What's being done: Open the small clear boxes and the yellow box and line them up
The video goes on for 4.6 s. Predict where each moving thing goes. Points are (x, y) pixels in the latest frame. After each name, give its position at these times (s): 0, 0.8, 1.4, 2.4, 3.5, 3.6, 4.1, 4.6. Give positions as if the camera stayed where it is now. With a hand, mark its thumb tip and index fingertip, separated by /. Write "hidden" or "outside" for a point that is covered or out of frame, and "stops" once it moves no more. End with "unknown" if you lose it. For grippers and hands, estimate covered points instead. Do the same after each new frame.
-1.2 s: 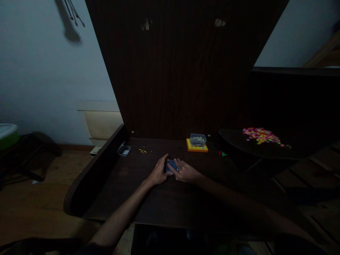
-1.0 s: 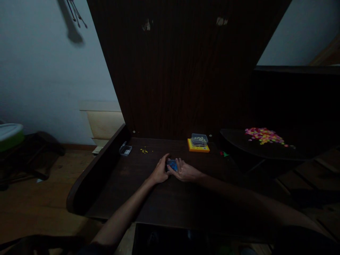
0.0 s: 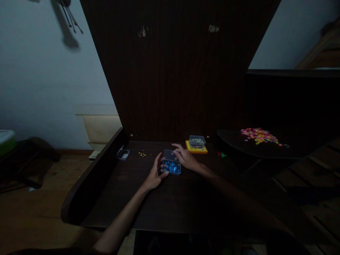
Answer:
small clear hinged box: (172, 164) (129, 153) (131, 153) (133, 146) (133, 145) (134, 144) (138, 142) (138, 142)
left hand: (170, 173)/(162, 154) (132, 161)/(122, 150) (132, 160)/(129, 149) (131, 156)/(131, 146) (134, 152)/(134, 143) (135, 150)/(135, 142) (136, 147)/(136, 143) (137, 149)/(136, 147)
right hand: (175, 154)/(171, 147) (141, 155)/(140, 148) (149, 154)/(143, 152) (142, 159)/(142, 148) (140, 163)/(139, 150) (140, 163)/(140, 150) (140, 163)/(138, 158) (141, 162)/(137, 159)

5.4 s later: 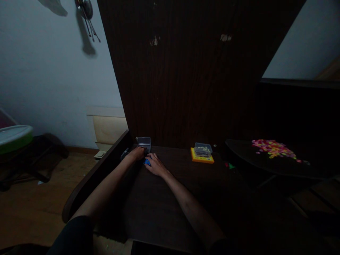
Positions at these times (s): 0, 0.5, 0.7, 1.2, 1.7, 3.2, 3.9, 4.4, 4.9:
small clear hinged box: (143, 145) (137, 143) stops
small clear hinged box: (203, 147) (203, 147) (203, 147) (203, 147) (202, 148) (157, 172) (157, 176) (163, 173) (148, 163)
left hand: (142, 154)/(146, 152) (142, 150)/(141, 145) (140, 149)/(142, 141) (156, 165)/(150, 153) (153, 160)/(156, 154) (162, 180)/(158, 161) (159, 184)/(157, 168) (161, 183)/(156, 161) (147, 173)/(143, 159)
right hand: (145, 165)/(143, 159) (144, 168)/(141, 165) (147, 161)/(142, 158) (179, 157)/(175, 157) (206, 154)/(199, 144) (163, 179)/(156, 170) (160, 187)/(154, 180) (165, 166)/(159, 156) (149, 149)/(151, 147)

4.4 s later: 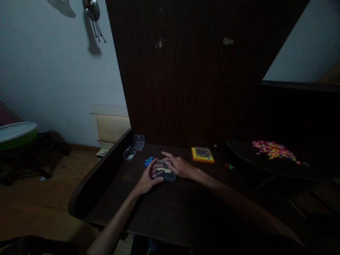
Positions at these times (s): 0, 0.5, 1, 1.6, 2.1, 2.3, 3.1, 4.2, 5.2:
small clear hinged box: (164, 171) (149, 161) (143, 156) (149, 156) (145, 150) (150, 152) (148, 147) (152, 144) (150, 143)
left hand: (163, 180)/(158, 159) (149, 170)/(145, 157) (140, 163)/(140, 153) (142, 166)/(148, 158) (141, 158)/(144, 149) (144, 159)/(149, 151) (144, 154)/(146, 144) (151, 150)/(150, 145) (157, 161)/(158, 156)
right hand: (166, 164)/(160, 154) (151, 147)/(153, 146) (153, 158)/(150, 153) (154, 160)/(149, 154) (153, 161)/(148, 154) (153, 161)/(148, 155) (153, 161)/(149, 159) (156, 153)/(155, 155) (167, 153)/(163, 151)

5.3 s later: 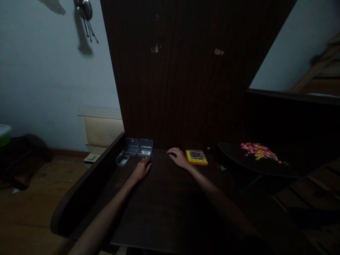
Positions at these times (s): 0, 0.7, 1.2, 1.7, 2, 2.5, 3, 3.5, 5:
small clear hinged box: (197, 155) (195, 153) (182, 154) (156, 170) (147, 172) (151, 165) (135, 161) (140, 161) (141, 155)
left hand: (151, 164)/(152, 161) (148, 164)/(150, 161) (150, 165)/(152, 160) (157, 176)/(153, 162) (152, 175)/(149, 164) (147, 179)/(143, 164) (134, 172)/(131, 158) (129, 172)/(138, 160) (134, 165)/(134, 153)
right hand: (171, 155)/(167, 154) (197, 159)/(190, 149) (184, 160)/(176, 149) (159, 178)/(153, 165) (153, 178)/(147, 168) (151, 154)/(149, 146) (148, 152)/(147, 154) (143, 168)/(139, 161) (147, 168)/(145, 160)

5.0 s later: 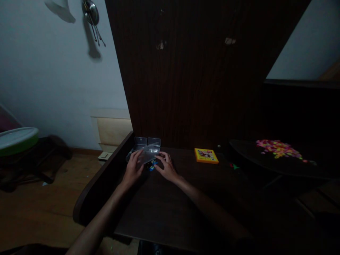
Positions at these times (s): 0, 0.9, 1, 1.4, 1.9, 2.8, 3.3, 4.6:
small clear hinged box: (149, 153) (171, 148) (170, 148) (167, 147) stops
yellow hinged box: (206, 156) (206, 156) (206, 156) (206, 156) (206, 156) (206, 159) (200, 169) (182, 169)
left hand: (143, 163)/(142, 151) (159, 165)/(156, 157) (158, 163)/(157, 157) (157, 162)/(158, 161) (157, 162)/(157, 155) (166, 178)/(166, 168) (187, 184)/(181, 162) (172, 182)/(172, 158)
right hand: (155, 166)/(153, 158) (172, 157)/(171, 158) (171, 157)/(169, 158) (168, 156)/(166, 154) (189, 151)/(187, 147) (210, 166)/(198, 155) (205, 176)/(192, 159) (187, 165)/(183, 163)

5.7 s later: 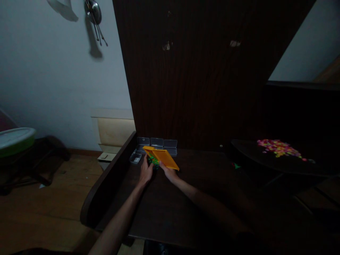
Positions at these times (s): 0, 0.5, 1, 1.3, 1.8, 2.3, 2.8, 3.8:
yellow hinged box: (161, 158) (162, 158) (162, 162) (161, 162) (188, 151) (196, 158) (189, 152) (188, 152)
left hand: (152, 163)/(148, 153) (159, 170)/(151, 155) (161, 169)/(153, 156) (161, 168)/(155, 157) (162, 167)/(158, 157) (161, 165)/(159, 157) (161, 166)/(160, 159) (160, 166)/(161, 161)
right hand: (158, 161)/(158, 159) (160, 162)/(160, 159) (160, 164)/(158, 160) (160, 165)/(157, 160) (190, 150)/(190, 155) (197, 154)/(198, 156) (189, 150)/(192, 153) (190, 148)/(192, 150)

